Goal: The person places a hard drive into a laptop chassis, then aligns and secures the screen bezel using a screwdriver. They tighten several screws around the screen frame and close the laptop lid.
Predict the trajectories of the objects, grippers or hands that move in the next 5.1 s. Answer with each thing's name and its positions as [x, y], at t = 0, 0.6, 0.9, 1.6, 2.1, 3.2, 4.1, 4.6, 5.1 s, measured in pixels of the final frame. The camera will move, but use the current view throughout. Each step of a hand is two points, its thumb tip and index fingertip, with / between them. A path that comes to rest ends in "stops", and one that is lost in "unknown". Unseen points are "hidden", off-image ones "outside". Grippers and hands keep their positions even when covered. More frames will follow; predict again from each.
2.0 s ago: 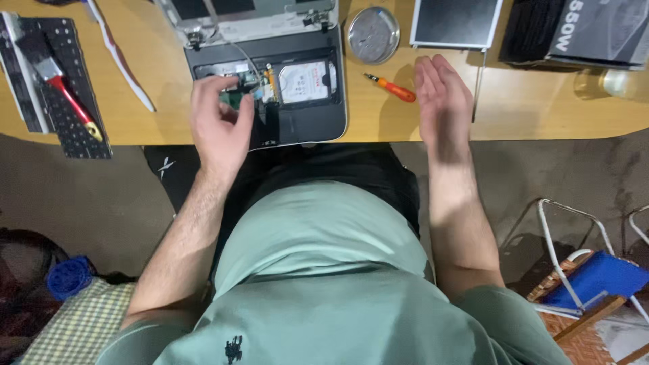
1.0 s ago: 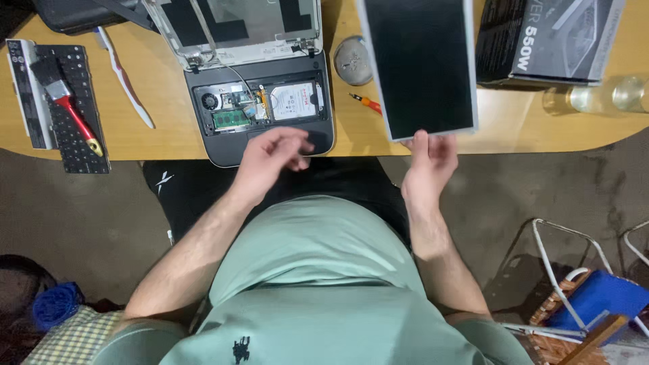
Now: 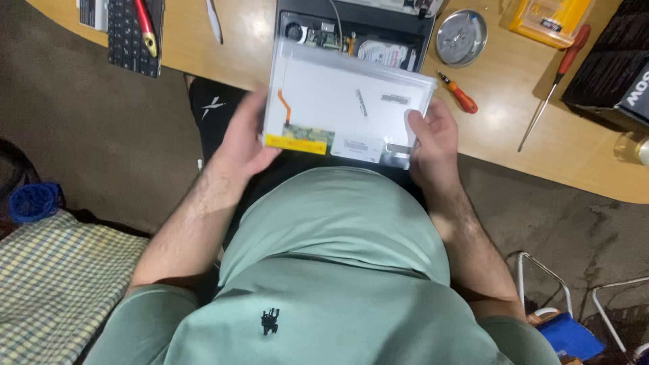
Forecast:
LCD screen panel: [347, 104] [360, 73] [342, 94] [325, 127] [339, 104] [369, 53] [372, 14] stops
left hand: [271, 85]/[300, 85] [324, 73]/[340, 62] [340, 70]/[344, 84] [307, 63]/[331, 57] [351, 53]/[347, 52] [358, 22]/[358, 19] outside outside outside/[350, 2]
right hand: [411, 115]/[416, 97] [442, 134]/[383, 83] [369, 138]/[362, 116] [369, 149]/[363, 127] [375, 133]/[370, 111] [362, 111]/[369, 86] [368, 105]/[376, 81] [367, 106]/[374, 88] [365, 106]/[376, 95]

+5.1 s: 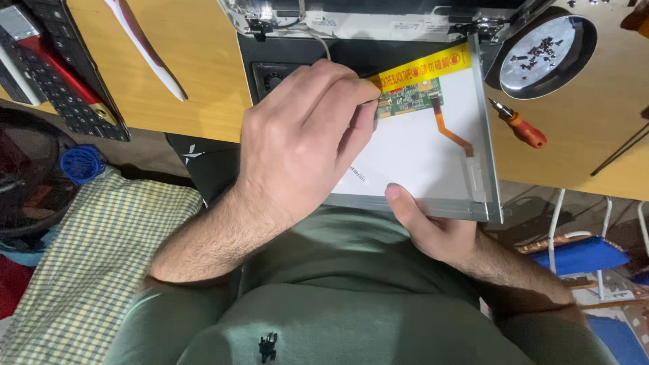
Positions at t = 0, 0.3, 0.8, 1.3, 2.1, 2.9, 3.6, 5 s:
LCD screen panel: [398, 140] [396, 141] [396, 143] [394, 140] [394, 139] [394, 128] [378, 135] [384, 150]
left hand: [365, 95]/[366, 104] [365, 100]/[371, 104] [367, 98]/[371, 108] [361, 102]/[368, 111] [356, 106]/[371, 99] [359, 91]/[378, 69] [345, 102]/[367, 98] [370, 224]/[374, 132]
right hand: [392, 195]/[408, 175] [392, 191]/[404, 148] [392, 191]/[407, 138] [390, 191]/[407, 136] [386, 192]/[405, 135] [398, 178]/[440, 115] [401, 173]/[420, 118] [377, 182]/[379, 136]

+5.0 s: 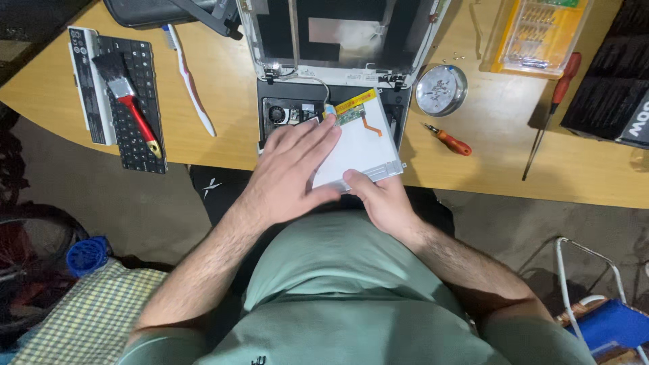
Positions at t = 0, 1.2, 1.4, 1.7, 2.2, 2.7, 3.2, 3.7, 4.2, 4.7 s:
LCD screen panel: [347, 147] [340, 70] [340, 51] [345, 39] [343, 24] [321, 44] [319, 80] [320, 84] [329, 102] [329, 99]
open laptop chassis: [335, 81] [335, 81] [335, 81] [335, 81] [337, 89] [325, 110] [326, 130] [324, 131] [334, 143] [334, 144]
left hand: [343, 200]/[338, 134] [256, 74]/[253, 67] [261, 54]/[257, 46] [259, 35]/[256, 33] [264, 43]/[270, 33] [252, 75]/[258, 64] [256, 108]/[266, 107] [263, 144]/[237, 111] [271, 161]/[254, 135] [274, 155]/[270, 139]
right hand: [346, 172]/[344, 144] [408, 89]/[412, 89] [415, 72]/[418, 68] [419, 70]/[424, 70] [413, 49]/[425, 32] [395, 65]/[406, 42] [383, 110]/[400, 69] [382, 136]/[404, 91] [393, 143]/[404, 109] [395, 139]/[401, 114]

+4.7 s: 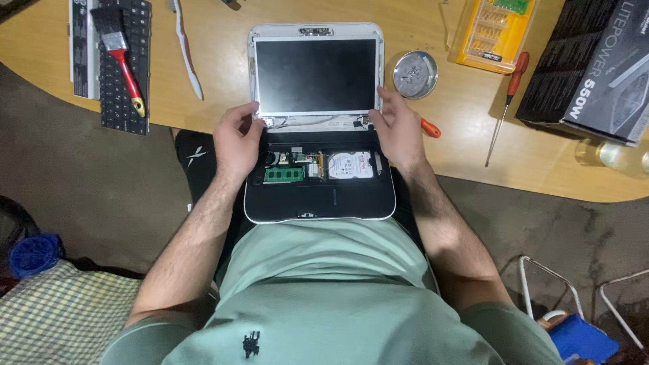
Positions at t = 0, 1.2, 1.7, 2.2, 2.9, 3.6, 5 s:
short orange screwdriver: [430, 128] [430, 128] [424, 121] [447, 109] [481, 118] [471, 136] [417, 73]
round metal tin of screws: [414, 74] [414, 74] [414, 74] [414, 74] [460, 102] [469, 98] [469, 98]
left hand: [260, 127]/[257, 110] [262, 122]/[259, 107] [260, 116]/[250, 83] [257, 117]/[249, 93] [257, 117]/[248, 92] [257, 119]/[248, 93] [262, 116]/[254, 91]
right hand: [375, 117]/[381, 95] [376, 119]/[381, 85] [421, 132]/[427, 125] [408, 119]/[438, 113] [439, 122]/[472, 115] [464, 145]/[455, 137] [404, 66]/[416, 64]

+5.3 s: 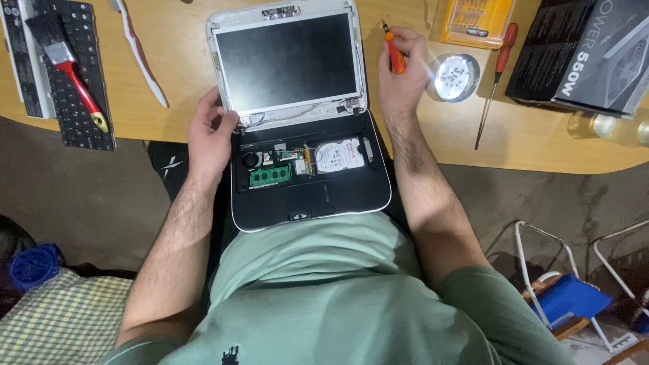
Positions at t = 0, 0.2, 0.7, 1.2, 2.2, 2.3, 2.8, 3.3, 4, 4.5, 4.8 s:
LCD screen panel: [287, 63] [287, 62] [287, 61] [310, 51] stops
short orange screwdriver: [394, 52] [395, 50] [375, 70] [253, 69] [237, 68] [239, 68] [238, 67] [239, 67] [242, 64] [239, 69] [233, 77]
right hand: [384, 45]/[394, 44] [385, 43]/[394, 39] [362, 69]/[375, 67] [245, 89]/[249, 52] [229, 92]/[232, 64] [229, 91]/[233, 62] [228, 92]/[231, 64] [226, 89]/[229, 62] [228, 86]/[232, 59] [229, 92]/[230, 66] [228, 97]/[225, 77]

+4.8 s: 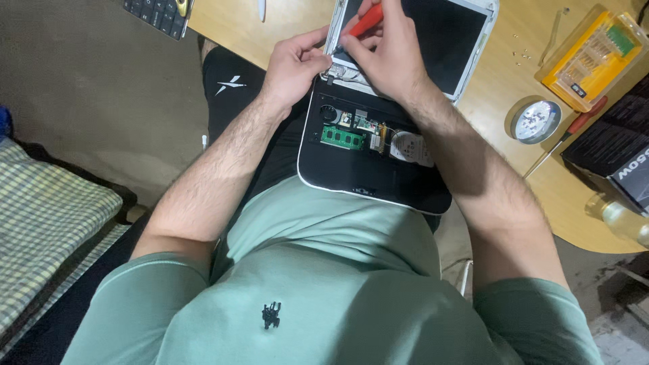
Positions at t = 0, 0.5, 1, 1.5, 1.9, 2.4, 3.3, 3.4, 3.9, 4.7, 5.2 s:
LCD screen panel: [434, 39] [422, 23] [400, 3] [400, 8] [406, 2] [413, 14] [417, 34] [420, 27] [394, 28] [419, 28] [420, 30]
open laptop chassis: [389, 103] [386, 112] [384, 115] [382, 116] [385, 111] [385, 114] [376, 123] [378, 116] [375, 97] [416, 109] [418, 108]
short orange screwdriver: [363, 24] hidden hidden hidden hidden hidden hidden hidden [508, 102] [507, 112] [509, 113]
left hand: [332, 64]/[335, 29] [334, 65]/[338, 30] [334, 64]/[338, 30] [337, 61]/[343, 24] [337, 63]/[339, 29] [332, 65]/[338, 31] [333, 57]/[341, 39] [324, 60]/[337, 33] [313, 58]/[315, 21] [532, 39]/[541, 30] [537, 31]/[537, 31]
right hand: [344, 42]/[359, 20] [336, 55]/[345, 47] [330, 48]/[373, 50] [333, 54]/[360, 41] [329, 45]/[368, 49] [331, 55]/[354, 39] [336, 48]/[335, 36] [334, 42]/[343, 38] [502, 95]/[503, 97] [489, 106]/[506, 109] [490, 107]/[507, 109]

